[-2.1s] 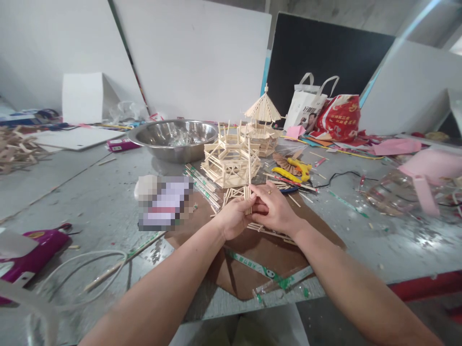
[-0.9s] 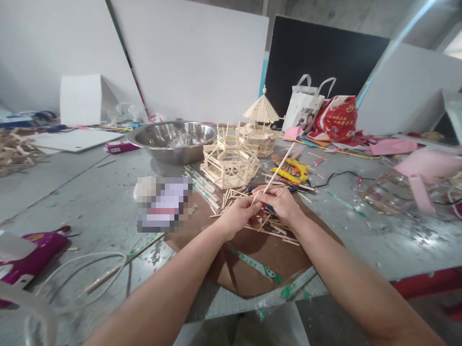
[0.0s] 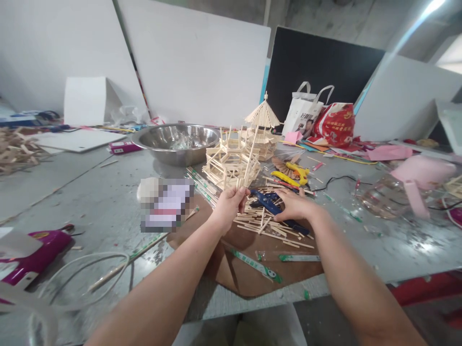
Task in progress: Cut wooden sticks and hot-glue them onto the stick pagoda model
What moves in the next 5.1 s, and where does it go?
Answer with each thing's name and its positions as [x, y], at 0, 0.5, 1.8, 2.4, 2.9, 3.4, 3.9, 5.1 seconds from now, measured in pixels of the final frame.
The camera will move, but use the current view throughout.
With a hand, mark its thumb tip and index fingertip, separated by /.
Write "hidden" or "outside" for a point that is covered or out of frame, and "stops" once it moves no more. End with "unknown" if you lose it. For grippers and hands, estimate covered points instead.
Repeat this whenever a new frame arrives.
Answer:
blue-handled cutter: [273, 204] [277, 175] [259, 190] [260, 191] [259, 189] [256, 187] [254, 187] [256, 203]
bunch of short wooden sticks: [239, 184] [230, 179] [233, 180] [235, 182] [236, 183] [237, 183] [237, 185] [231, 183]
long wooden stick: [251, 156] [249, 157] [276, 163] [273, 165] [272, 164] [267, 163] [263, 165] hidden
left hand: [247, 188]/[248, 195] [239, 185]/[241, 191] [237, 191]/[243, 181] [238, 193]/[244, 184] [240, 194]/[244, 184] [241, 193]/[243, 185] [240, 194]/[241, 193] [239, 189]/[239, 194]
right hand: [274, 219]/[272, 192] [282, 191]/[282, 173] [268, 207]/[259, 193] [265, 202]/[262, 191] [258, 197]/[262, 197] [260, 193]/[265, 203] [260, 192]/[265, 206] [250, 206]/[260, 203]

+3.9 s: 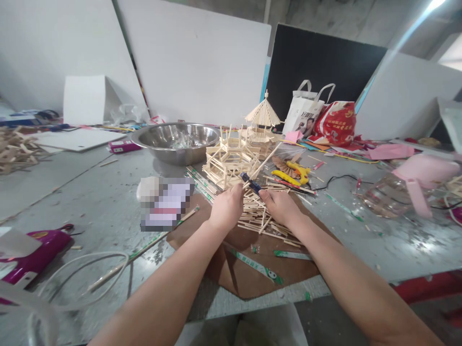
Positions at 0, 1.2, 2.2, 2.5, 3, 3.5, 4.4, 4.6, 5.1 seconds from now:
blue-handled cutter: [254, 186] [256, 202] [271, 217] stops
bunch of short wooden sticks: [237, 185] [231, 182] [233, 181] [232, 181] [247, 193] [243, 187] [255, 202] [255, 202] [248, 190]
long wooden stick: [263, 164] hidden [271, 178] [279, 184] [261, 206] [261, 208] [262, 205] [261, 205] [253, 179]
left hand: [241, 194]/[241, 193] [239, 189]/[239, 194] [239, 185]/[244, 187] [239, 186]/[243, 186] [255, 199]/[259, 200] [251, 192]/[252, 192] [262, 208]/[266, 215] [262, 208]/[265, 216] [254, 193]/[260, 194]
right hand: [260, 192]/[265, 206] [251, 206]/[260, 203] [281, 181]/[278, 181] [283, 182]/[285, 182] [275, 183]/[273, 189] [276, 182]/[273, 191] [277, 182]/[274, 188] [279, 180]/[274, 183] [251, 215]/[257, 177]

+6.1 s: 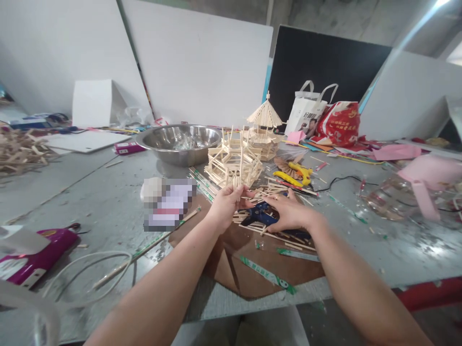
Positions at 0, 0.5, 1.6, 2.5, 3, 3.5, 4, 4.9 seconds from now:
blue-handled cutter: [263, 214] [275, 178] [263, 190] [261, 191] [260, 190] [260, 190] [258, 188] [256, 188]
long wooden stick: [240, 171] [243, 166] [250, 170] [265, 175] [266, 175] [264, 175] [263, 176] [258, 179]
left hand: [245, 186]/[246, 190] [236, 185]/[237, 194] [237, 189]/[238, 187] [241, 193]/[245, 188] [242, 194]/[246, 189] [242, 196]/[246, 191] [245, 197]/[246, 194] [245, 197]/[244, 198]
right hand: [269, 231]/[261, 199] [280, 196]/[279, 178] [269, 205]/[265, 188] [267, 209]/[261, 189] [268, 207]/[262, 192] [261, 201]/[264, 195] [262, 194]/[269, 203] [258, 193]/[268, 204]

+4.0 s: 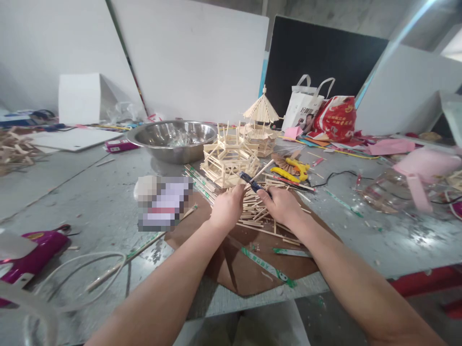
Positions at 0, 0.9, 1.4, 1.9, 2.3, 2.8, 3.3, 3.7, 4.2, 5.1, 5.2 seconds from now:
blue-handled cutter: [254, 185] [253, 185] [252, 190] [253, 204] [267, 208] stops
bunch of short wooden sticks: [235, 183] [234, 187] [229, 182] [229, 182] [233, 184] [235, 184] [238, 183] [243, 185] [253, 195] [235, 183] [234, 183]
long wooden stick: hidden hidden hidden hidden hidden [275, 178] [280, 171] [270, 181] [268, 182] [241, 165] [238, 161]
left hand: [241, 194]/[242, 192] [241, 194]/[241, 195] [234, 189]/[232, 193] [237, 189]/[234, 192] [239, 191]/[237, 192] [241, 191]/[240, 192] [243, 187]/[243, 198] [250, 191]/[251, 197] [260, 202]/[262, 208] [242, 187]/[244, 189] [240, 186]/[243, 187]
right hand: [258, 191]/[267, 200] [255, 190]/[265, 200] [255, 193]/[267, 198] [254, 198]/[261, 197] [267, 186]/[268, 187] [268, 186]/[271, 185] [281, 177]/[276, 171] [270, 181]/[272, 172] [268, 183]/[271, 175] [266, 218]/[263, 183] [272, 229]/[264, 189]

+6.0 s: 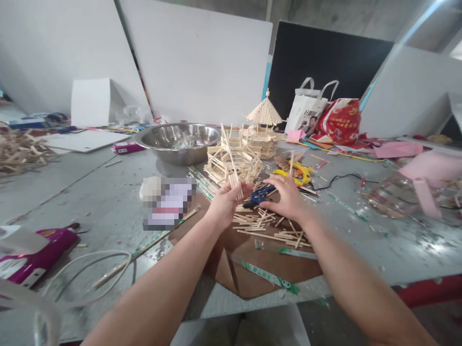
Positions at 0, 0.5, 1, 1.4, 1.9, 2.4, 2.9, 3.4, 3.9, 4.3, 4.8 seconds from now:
blue-handled cutter: [261, 196] [265, 198] [263, 196] [265, 201] [264, 200] [268, 193] [289, 162] [285, 167] [283, 169] [289, 174] [261, 183]
bunch of short wooden sticks: [235, 185] [245, 188] [246, 188] [240, 183] [236, 182] [237, 181] [226, 179] [221, 177] [227, 181] [240, 184] [230, 179]
long wooden stick: [230, 156] [239, 160] [247, 162] [247, 158] [246, 156] [246, 152] [229, 148] [220, 146] [227, 154] [249, 154] [253, 152]
left hand: [244, 184]/[244, 185] [255, 189]/[256, 191] [257, 191]/[257, 195] [249, 188]/[249, 191] [244, 186]/[244, 191] [245, 186]/[246, 189] [235, 182]/[236, 184] [230, 180]/[231, 184] [239, 183]/[238, 187] [245, 188]/[245, 197] [236, 185]/[239, 185]
right hand: [260, 208]/[262, 186] [253, 206]/[255, 182] [250, 207]/[254, 182] [266, 223]/[263, 183] [275, 212]/[270, 195] [278, 204]/[277, 202] [287, 180]/[291, 183] [280, 189]/[284, 189] [277, 185]/[270, 180] [279, 195]/[265, 187] [267, 201]/[263, 181]

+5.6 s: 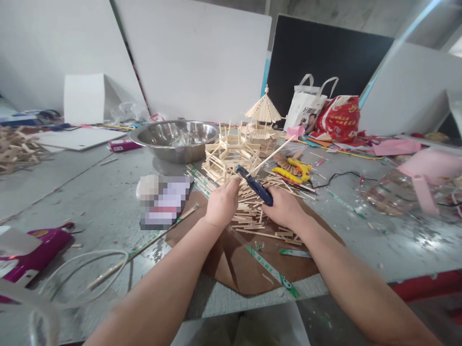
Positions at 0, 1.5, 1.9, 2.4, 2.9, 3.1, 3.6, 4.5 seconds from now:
blue-handled cutter: [256, 186] [257, 187] [253, 185] [250, 188] [251, 187] [249, 187] [254, 198] [268, 204]
bunch of short wooden sticks: [231, 178] [234, 181] [236, 186] [234, 190] [233, 190] [232, 189] [232, 179] [239, 183]
long wooden stick: [269, 159] [266, 162] [263, 165] [257, 170] hidden hidden hidden [271, 172]
left hand: [236, 189]/[242, 182] [239, 191]/[240, 188] [242, 195]/[242, 195] [240, 199]/[241, 199] [238, 200]/[240, 199] [238, 200]/[239, 198] [239, 182]/[241, 186] [247, 188]/[248, 190]
right hand: [263, 204]/[261, 190] [263, 198]/[264, 197] [263, 187]/[268, 199] [259, 187]/[270, 201] [260, 185]/[270, 200] [259, 186]/[270, 199] [255, 196]/[264, 192] [267, 177]/[262, 184]

